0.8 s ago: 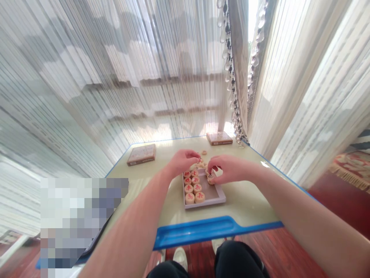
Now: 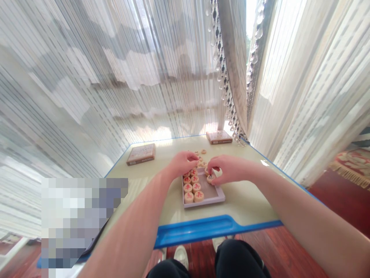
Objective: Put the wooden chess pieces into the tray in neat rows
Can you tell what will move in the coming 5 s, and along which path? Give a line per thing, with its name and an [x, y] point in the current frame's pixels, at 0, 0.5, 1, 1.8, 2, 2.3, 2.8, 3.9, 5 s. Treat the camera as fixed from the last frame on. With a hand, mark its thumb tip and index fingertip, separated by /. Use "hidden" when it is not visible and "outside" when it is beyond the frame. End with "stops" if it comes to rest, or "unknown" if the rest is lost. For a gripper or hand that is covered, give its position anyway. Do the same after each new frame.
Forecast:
left hand: [196, 163]/[199, 162] [196, 164]/[199, 162] [196, 164]/[199, 163] [196, 164]/[199, 163] [197, 164]/[199, 163] [196, 164]/[199, 163] [185, 157]/[187, 160] [176, 160]/[179, 158] [175, 159]/[182, 155]
right hand: [213, 182]/[210, 177] [213, 182]/[210, 177] [213, 183]/[210, 177] [213, 182]/[210, 176] [213, 182]/[210, 176] [213, 181]/[210, 176] [214, 183]/[203, 160] [206, 167]/[200, 162] [206, 158]/[199, 156]

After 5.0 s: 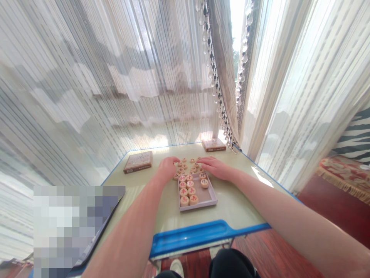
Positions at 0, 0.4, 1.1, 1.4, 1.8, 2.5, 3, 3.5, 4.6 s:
round wooden chess piece with dark character: hidden hidden hidden hidden hidden [202, 162] [204, 162] [205, 163] [201, 193]
left hand: [173, 167]/[179, 162] [177, 168]/[182, 165] [182, 169]/[183, 168] [184, 169]/[183, 168] [178, 164]/[181, 162] [179, 164]/[184, 163] stops
right hand: [202, 165]/[196, 163] [200, 167]/[194, 168] [203, 160]/[198, 163] [204, 160]/[200, 163] [204, 159]/[200, 160] [206, 162]/[200, 161] [205, 165]/[203, 162] [206, 167]/[204, 163] [202, 201]/[203, 193]

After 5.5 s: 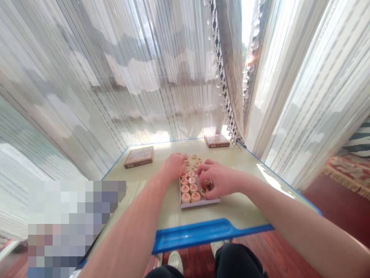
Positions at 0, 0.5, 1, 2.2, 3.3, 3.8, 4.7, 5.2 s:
left hand: [184, 161]/[187, 160] [184, 162]/[187, 162] [185, 162]/[188, 163] [186, 162]/[189, 162] [186, 161]/[189, 160] [181, 162]/[188, 158] [187, 159]/[193, 157] [197, 161]/[197, 155]
right hand: [207, 196]/[208, 191] [207, 193]/[202, 189] [208, 191]/[202, 190] [210, 180]/[207, 181] [206, 176]/[203, 176] [206, 164]/[201, 164] [207, 159]/[207, 159] [203, 155]/[205, 153]

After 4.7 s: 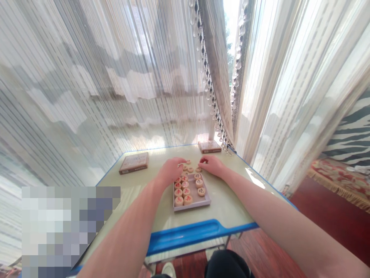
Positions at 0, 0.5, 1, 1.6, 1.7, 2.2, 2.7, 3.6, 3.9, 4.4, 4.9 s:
round wooden chess piece with dark character: [200, 164] [197, 161] [192, 161] [193, 162] [194, 161] [199, 169] [200, 172] [202, 191] stops
left hand: [181, 165]/[187, 162] [190, 166]/[190, 161] [192, 166]/[192, 161] [194, 166]/[196, 162] [194, 165]/[196, 161] [201, 175]/[200, 173] [202, 177]/[201, 176] [184, 174]/[188, 174] [184, 175]/[187, 176] [183, 172]/[186, 175] [180, 169]/[186, 170]
right hand: [200, 165]/[201, 164] [196, 160]/[198, 159] [196, 162]/[194, 159] [196, 165]/[190, 162] [196, 165]/[191, 161] [201, 175]/[199, 170] [202, 178]/[201, 173] [206, 193]/[202, 189] [206, 194]/[200, 188] [203, 193]/[200, 191] [203, 192]/[200, 191]

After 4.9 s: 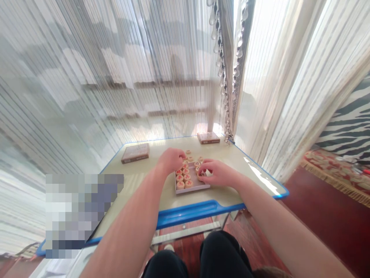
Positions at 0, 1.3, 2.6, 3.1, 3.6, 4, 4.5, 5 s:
round wooden chess piece with dark character: hidden [178, 157] [190, 151] [200, 159] [201, 161] [203, 162] [200, 182] [199, 181]
left hand: [180, 159]/[185, 159] [173, 160]/[179, 159] [192, 152]/[190, 150] [200, 161]/[200, 160] [201, 164]/[202, 166] [194, 152]/[194, 151] [182, 150]/[182, 151] [182, 150]/[180, 154]
right hand: [202, 178]/[200, 177] [208, 160]/[202, 156] [201, 163]/[200, 158] [200, 165]/[200, 157] [201, 166]/[200, 162] [202, 167]/[199, 160] [202, 187]/[197, 181] [200, 189]/[199, 181]

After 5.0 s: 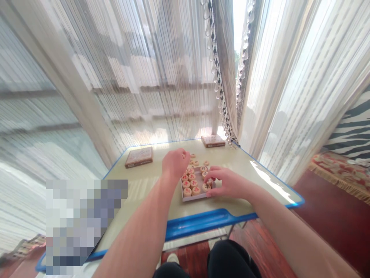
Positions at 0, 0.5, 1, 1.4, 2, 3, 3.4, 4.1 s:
right hand: [208, 194]/[206, 186] [207, 194]/[204, 187] [209, 189]/[205, 189] [209, 190]/[207, 193] [212, 193]/[209, 195] [220, 188]/[210, 190] [217, 189]/[209, 193] [201, 189]/[206, 189]

